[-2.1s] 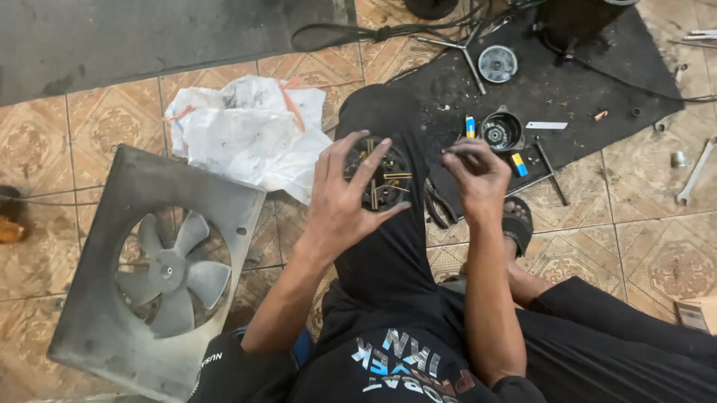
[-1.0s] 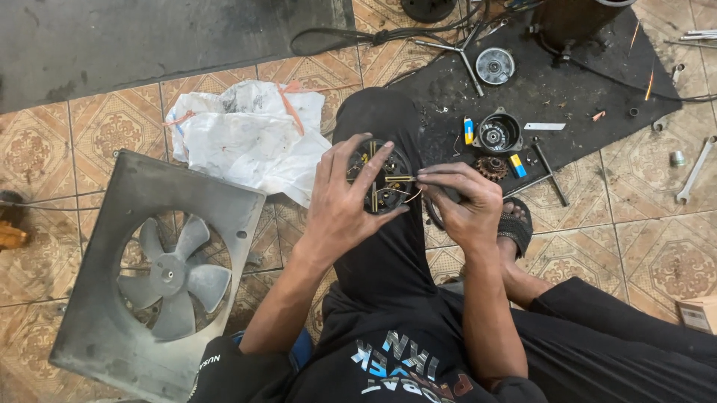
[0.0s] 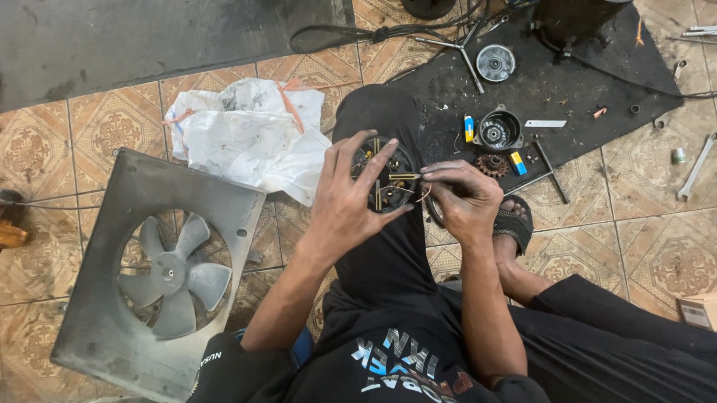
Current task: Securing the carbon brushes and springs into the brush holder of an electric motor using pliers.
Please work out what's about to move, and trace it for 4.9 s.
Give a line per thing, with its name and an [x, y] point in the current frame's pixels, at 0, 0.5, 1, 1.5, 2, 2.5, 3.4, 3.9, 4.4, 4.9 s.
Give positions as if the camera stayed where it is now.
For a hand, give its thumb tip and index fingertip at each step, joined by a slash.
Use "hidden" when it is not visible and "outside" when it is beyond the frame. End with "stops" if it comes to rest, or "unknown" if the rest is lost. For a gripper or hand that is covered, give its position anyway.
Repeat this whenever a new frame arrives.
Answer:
black-handled cutting pliers: [434, 209] [434, 209] [437, 193] [452, 166] [434, 210] [423, 213] [417, 200] [413, 201] [411, 196] [422, 198]
left hand: [413, 206]/[398, 142] [409, 196]/[398, 138] [412, 198]/[395, 138] [397, 209]/[396, 143] [395, 223]/[414, 154] [388, 230]/[418, 159] [390, 219]/[416, 154] [387, 215]/[410, 155] [376, 190]/[408, 153] [384, 187]/[413, 153]
right hand: [420, 181]/[426, 181] [452, 193]/[457, 191] [423, 214]/[438, 208] [476, 190]/[474, 227] [463, 231]/[460, 262] [458, 239]/[449, 253] [456, 235]/[442, 236] [453, 235]/[441, 245] [449, 234]/[450, 243] [451, 237]/[456, 244]

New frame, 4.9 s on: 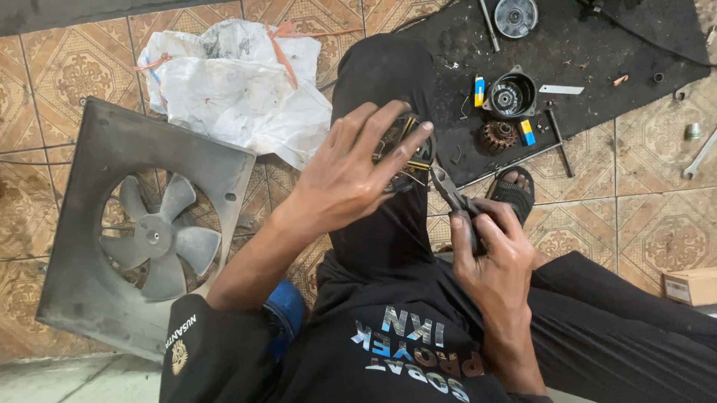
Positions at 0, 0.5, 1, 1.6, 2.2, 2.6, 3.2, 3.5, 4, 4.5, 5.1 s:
round black brush holder with brass slots: [399, 152] [393, 163] [382, 158] [390, 153] [388, 150] [385, 151] [384, 150] [386, 150] stops
black-handled cutting pliers: [459, 208] [479, 231] [434, 184] [436, 200] stops
small carbon brush with copper lead: hidden hidden hidden hidden hidden [428, 161] [427, 162] [426, 160] [424, 161] [415, 161] [414, 158]
left hand: [387, 158]/[425, 122] [397, 164]/[423, 154] [411, 190]/[410, 129] [415, 191]/[415, 124] [413, 187]/[416, 121] [408, 195]/[412, 120] [404, 193]/[411, 120] [403, 192]/[414, 121] [404, 190]/[410, 119] [402, 189]/[412, 119] [417, 193]/[413, 116]
right hand: [458, 218]/[464, 225] [453, 237]/[467, 235] [429, 185]/[443, 182] [457, 165]/[471, 167] [456, 131]/[469, 127] [431, 166]/[435, 166] [430, 163]/[431, 166] [430, 160]/[430, 163] [427, 164]/[432, 164] [418, 164]/[419, 163] [456, 152]/[454, 138]

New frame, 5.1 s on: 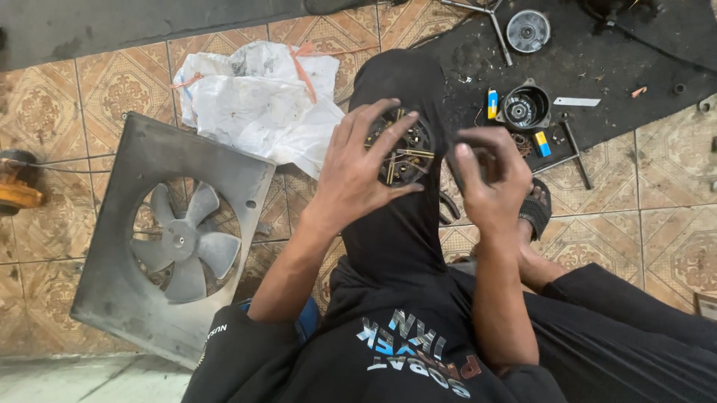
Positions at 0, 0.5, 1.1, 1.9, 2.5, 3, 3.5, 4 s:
round black brush holder with brass slots: [399, 148] [397, 149] [390, 145] [356, 147] [357, 150] [348, 152] [380, 153] [430, 173]
left hand: [424, 190]/[419, 114] [421, 165]/[395, 146] [394, 152]/[389, 135] [366, 153]/[363, 137] [366, 148]/[361, 138] [354, 150]/[349, 144] [387, 149]/[374, 137] [440, 170]/[428, 154]
right hand: [461, 149]/[459, 136] [425, 159]/[436, 143] [519, 139]/[519, 134] [401, 125]/[410, 110] [403, 107]/[403, 118] [398, 118]/[399, 124] [463, 90]/[469, 83] [488, 157]/[518, 134]

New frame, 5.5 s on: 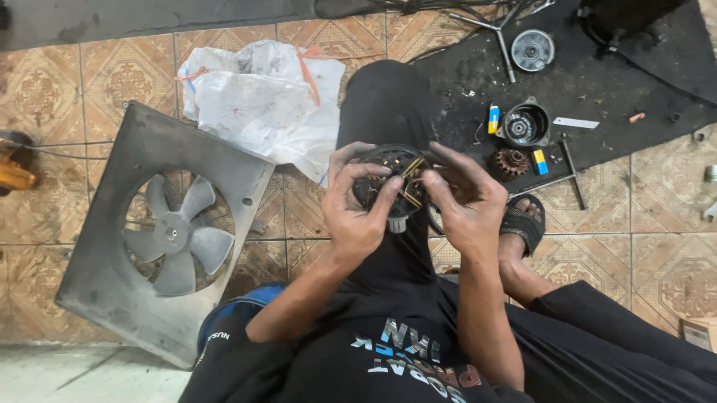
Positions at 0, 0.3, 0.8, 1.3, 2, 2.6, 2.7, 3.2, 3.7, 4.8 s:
round black brush holder with brass slots: [393, 182] [393, 176] [401, 173] [401, 173] [407, 177] [408, 179] [409, 178] [410, 179] [408, 180] [367, 180]
left hand: [402, 181]/[390, 177] [400, 172]/[380, 151] [406, 168]/[411, 125] [407, 171]/[413, 130] [415, 175]/[422, 151] [421, 184]/[428, 145] [421, 186]/[427, 140] [415, 189]/[425, 145] [415, 187]/[423, 151] [357, 177]/[348, 144]
right hand: [424, 175]/[434, 148] [417, 163]/[418, 133] [421, 157]/[432, 119] [421, 156]/[431, 124] [424, 166]/[423, 153] [424, 173]/[426, 160] [423, 174]/[424, 159] [421, 174]/[423, 162] [418, 177]/[420, 161] [421, 215]/[424, 213]

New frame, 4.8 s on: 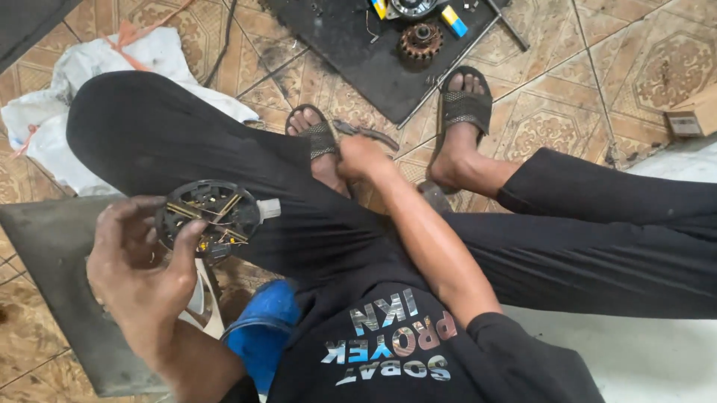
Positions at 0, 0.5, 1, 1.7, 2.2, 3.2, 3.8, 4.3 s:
round black brush holder with brass slots: [211, 221] [213, 213] [212, 206] [227, 199] stops
slim metal pliers: hidden [425, 102] [450, 38] [296, 198] [268, 190] [258, 193] [260, 193] [252, 192]
left hand: [198, 224]/[153, 203] [208, 211]/[177, 187] [208, 210]/[175, 181] [226, 197]/[196, 171] [231, 194]/[203, 166] [228, 199]/[196, 173] [231, 196]/[200, 171] [232, 195]/[200, 172]
right hand: [346, 169]/[350, 164] [414, 104]/[438, 97] [448, 36]/[448, 19] [314, 224]/[253, 157] [233, 181]/[228, 175] [233, 192]/[235, 187] [228, 185]/[230, 178] [225, 188]/[233, 176]

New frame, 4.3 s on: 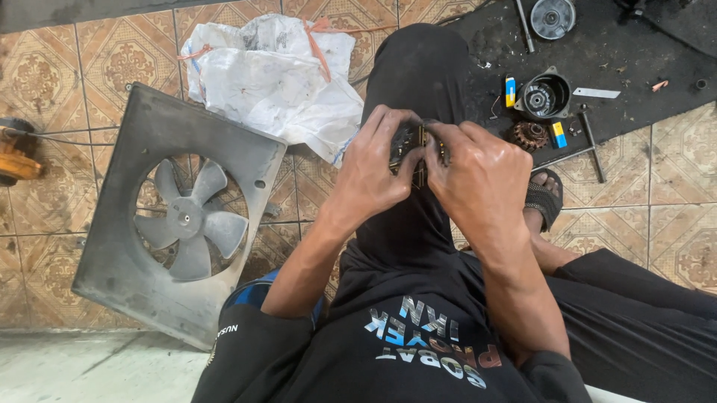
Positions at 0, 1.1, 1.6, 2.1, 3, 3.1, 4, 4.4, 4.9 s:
round black brush holder with brass slots: [421, 151] [420, 150] [419, 151] [420, 151] [420, 152] [419, 152] [418, 155] [429, 147] [437, 147]
slim metal pliers: [444, 153] [448, 152] [444, 152] [442, 152] [444, 151] [444, 151] [447, 167] [469, 178] [468, 192]
left hand: [423, 150]/[421, 119] [423, 150]/[418, 121] [423, 152]/[417, 122] [424, 153]/[417, 122] [421, 152]/[416, 118] [422, 152]/[416, 117] [418, 153]/[420, 127] [427, 150]/[428, 130] [426, 153]/[428, 142]
right hand: [428, 140]/[435, 136] [439, 133]/[438, 135] [435, 136]/[437, 136] [429, 139]/[433, 136] [429, 147]/[435, 142] [429, 147]/[434, 142] [429, 155]/[437, 151] [444, 156]/[441, 151] [435, 163]/[437, 162]

